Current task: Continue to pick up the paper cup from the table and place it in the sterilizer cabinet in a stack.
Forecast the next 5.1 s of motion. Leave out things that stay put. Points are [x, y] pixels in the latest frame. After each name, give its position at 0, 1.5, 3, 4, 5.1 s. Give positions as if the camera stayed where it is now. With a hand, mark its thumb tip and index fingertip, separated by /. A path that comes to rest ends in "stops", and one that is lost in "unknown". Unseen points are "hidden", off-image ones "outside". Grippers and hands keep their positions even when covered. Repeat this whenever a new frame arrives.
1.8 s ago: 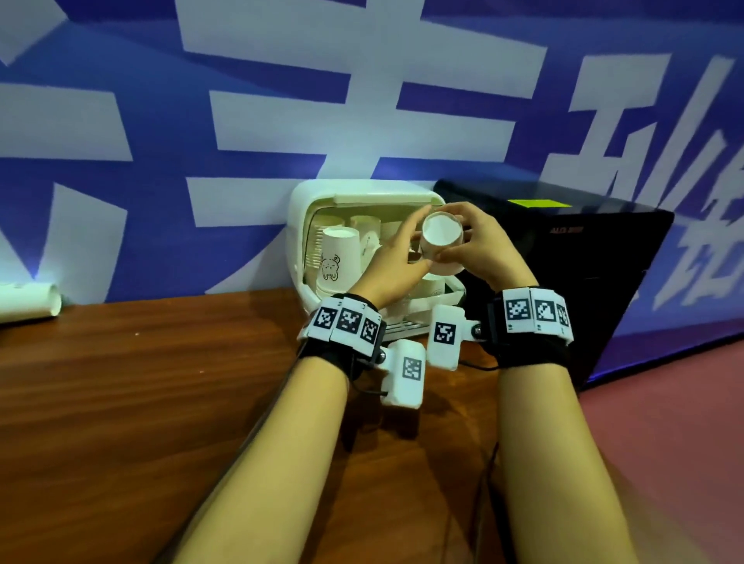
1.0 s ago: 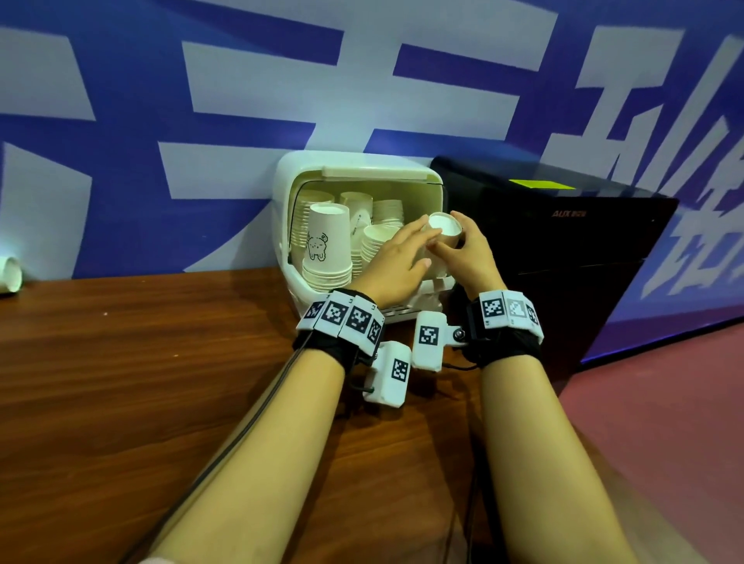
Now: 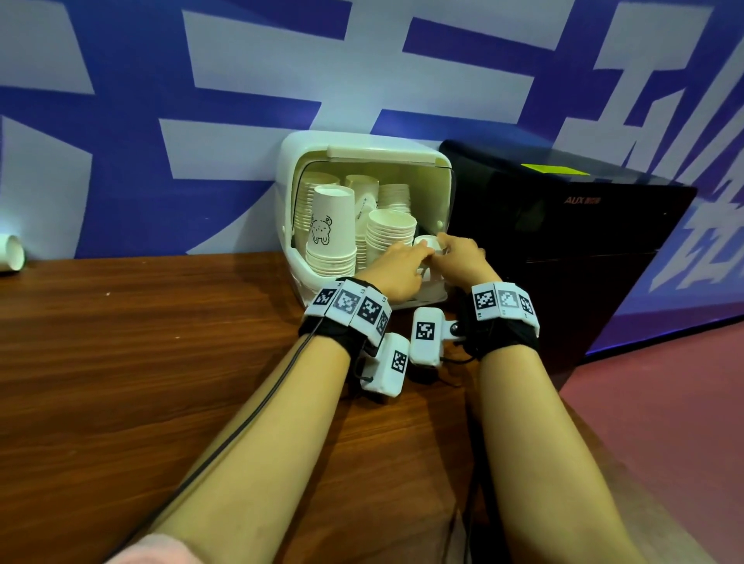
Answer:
white paper cup: [428, 247] [403, 259] [403, 259] [403, 259] hidden
white paper cup with percent sign: hidden outside outside [162, 222] [447, 215]
left hand: [416, 274]/[432, 255] [92, 240]/[122, 227] outside [168, 230]/[154, 171] [420, 240]/[435, 190]
right hand: [420, 251]/[424, 253] [154, 230]/[152, 217] outside [163, 218]/[188, 192] [438, 220]/[453, 181]

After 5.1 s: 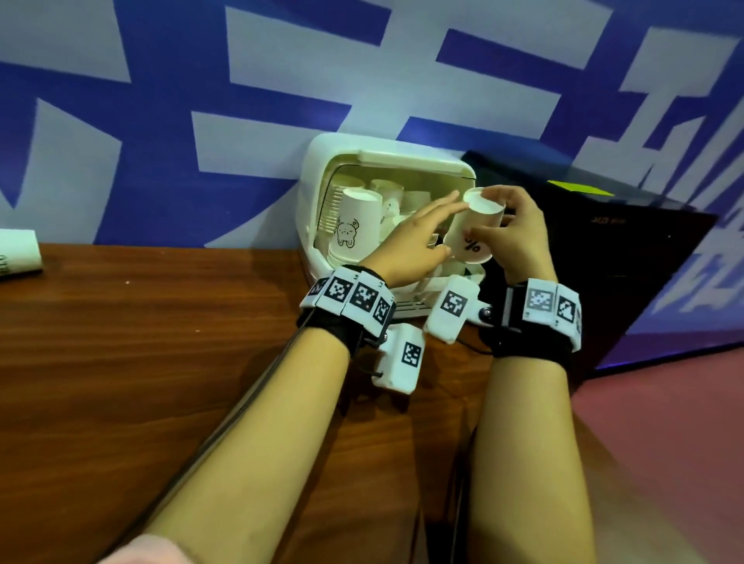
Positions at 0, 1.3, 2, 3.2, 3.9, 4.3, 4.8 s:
white paper cup with percent sign: [474, 227] [452, 255] [447, 262] stops
white paper cup with drawing and lettering: outside outside outside outside outside [45, 288] [159, 225]
left hand: [446, 249]/[465, 201] [432, 279]/[450, 239] [403, 241]/[425, 232] outside outside outside [132, 204]/[126, 184]
right hand: [464, 231]/[482, 193] [450, 253]/[451, 245] [459, 200]/[451, 192] outside outside outside/[7, 275] [131, 236]/[156, 172]

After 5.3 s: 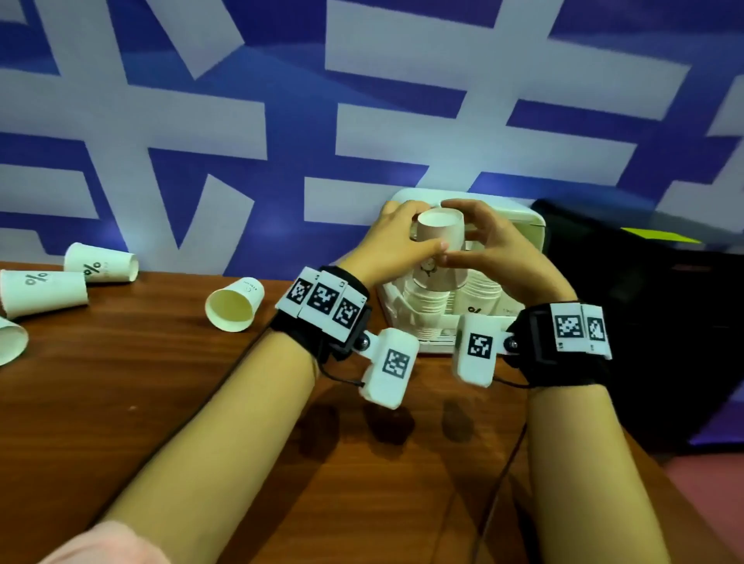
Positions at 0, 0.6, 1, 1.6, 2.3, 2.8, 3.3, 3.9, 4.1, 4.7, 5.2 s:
white paper cup with drawing and lettering: [439, 247] [536, 256] [540, 263] [525, 290] [517, 297] [512, 301] stops
white paper cup with hello smiley: [235, 303] [235, 303] [235, 303] [235, 303] [235, 303] [343, 298] [343, 304] [347, 310] [349, 301] [358, 276] [376, 263]
left hand: [446, 243]/[431, 206] [528, 256]/[531, 224] [522, 272]/[535, 249] [511, 298]/[516, 296] [379, 221]/[399, 218] [327, 257]/[306, 252] [347, 275]/[319, 272] [353, 304]/[336, 297] [350, 305]/[341, 280] [356, 290]/[353, 237] [381, 279]/[366, 219]
right hand: [434, 263]/[441, 207] [516, 266]/[541, 215] [512, 277]/[540, 242] [513, 296]/[510, 292] [461, 216]/[470, 208] [358, 263]/[363, 250] [348, 278]/[348, 292] [351, 291]/[340, 304] [354, 292]/[346, 307] [351, 265]/[346, 290] [373, 253]/[372, 271]

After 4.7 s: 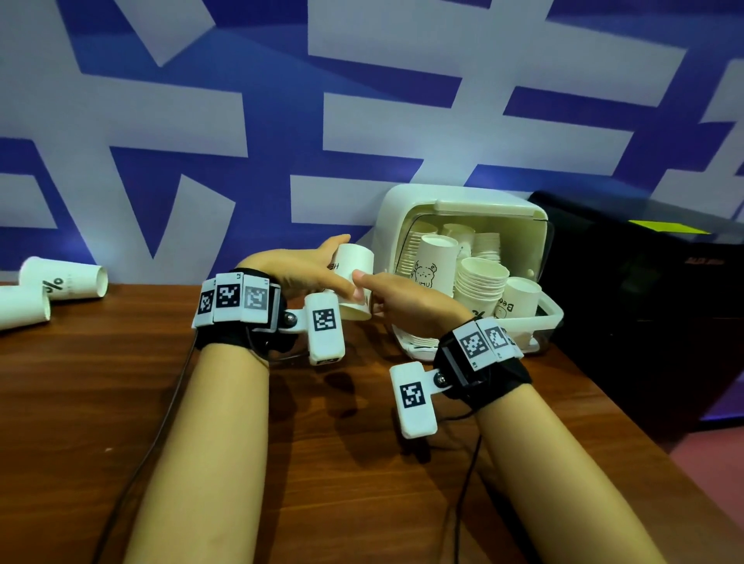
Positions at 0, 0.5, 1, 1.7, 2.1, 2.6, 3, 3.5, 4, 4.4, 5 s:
white paper cup with hello smiley: [352, 279] [371, 265] [420, 249] [550, 247] [569, 254] [549, 273] [528, 291] [527, 294] [522, 301] [522, 301] hidden
left hand: [356, 299]/[348, 240] [384, 287]/[362, 220] [431, 272]/[412, 217] [533, 245]/[543, 204] [554, 257]/[569, 221] [534, 266]/[552, 239] [523, 280]/[518, 286] [511, 275]/[532, 258] [356, 253]/[378, 256] [25, 257]/[62, 245] outside
right hand: [350, 272]/[344, 298] [374, 259]/[373, 278] [410, 242]/[416, 238] [540, 256]/[552, 204] [549, 266]/[582, 221] [532, 276]/[560, 243] [517, 287]/[521, 278] [520, 286]/[533, 266] [380, 256]/[387, 248] [77, 251]/[72, 253] outside

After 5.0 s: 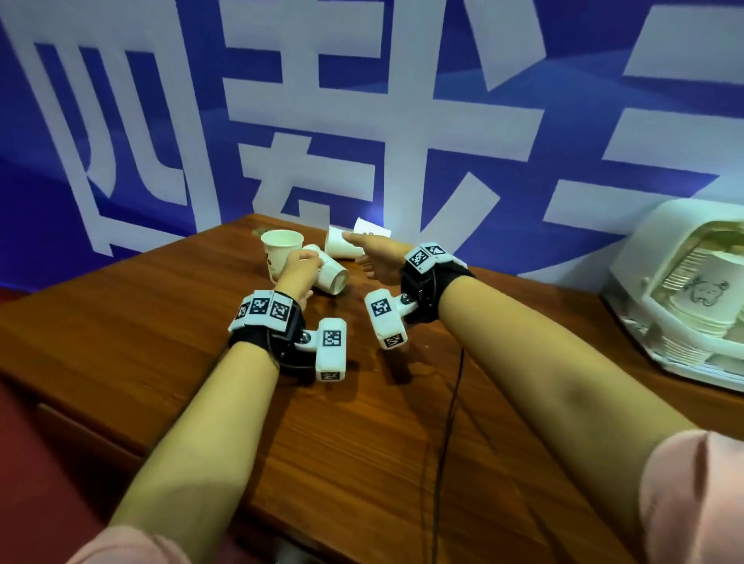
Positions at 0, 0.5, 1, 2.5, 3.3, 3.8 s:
white paper cup with percent sign: [327, 271] [324, 271] [379, 284] outside outside outside
left hand: [319, 258]/[321, 251] [328, 261]/[326, 258] [381, 270]/[381, 262] outside outside [617, 241]/[657, 239]
right hand: [336, 235]/[356, 246] [331, 261]/[332, 271] [378, 271]/[379, 276] outside outside [689, 236]/[692, 227]

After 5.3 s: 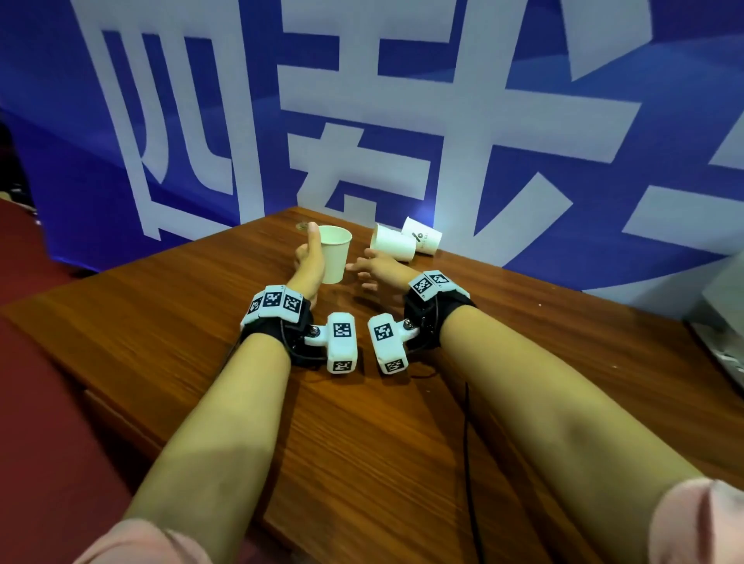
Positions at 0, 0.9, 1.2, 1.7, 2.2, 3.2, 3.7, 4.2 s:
white paper cup with percent sign: [331, 254] [433, 256] [569, 243] outside outside outside outside outside
left hand: [310, 219]/[311, 241] [414, 254]/[408, 234] [545, 233]/[536, 214] outside outside outside outside outside
right hand: [342, 269]/[361, 254] [426, 258]/[423, 265] [559, 238]/[568, 232] outside outside outside outside outside

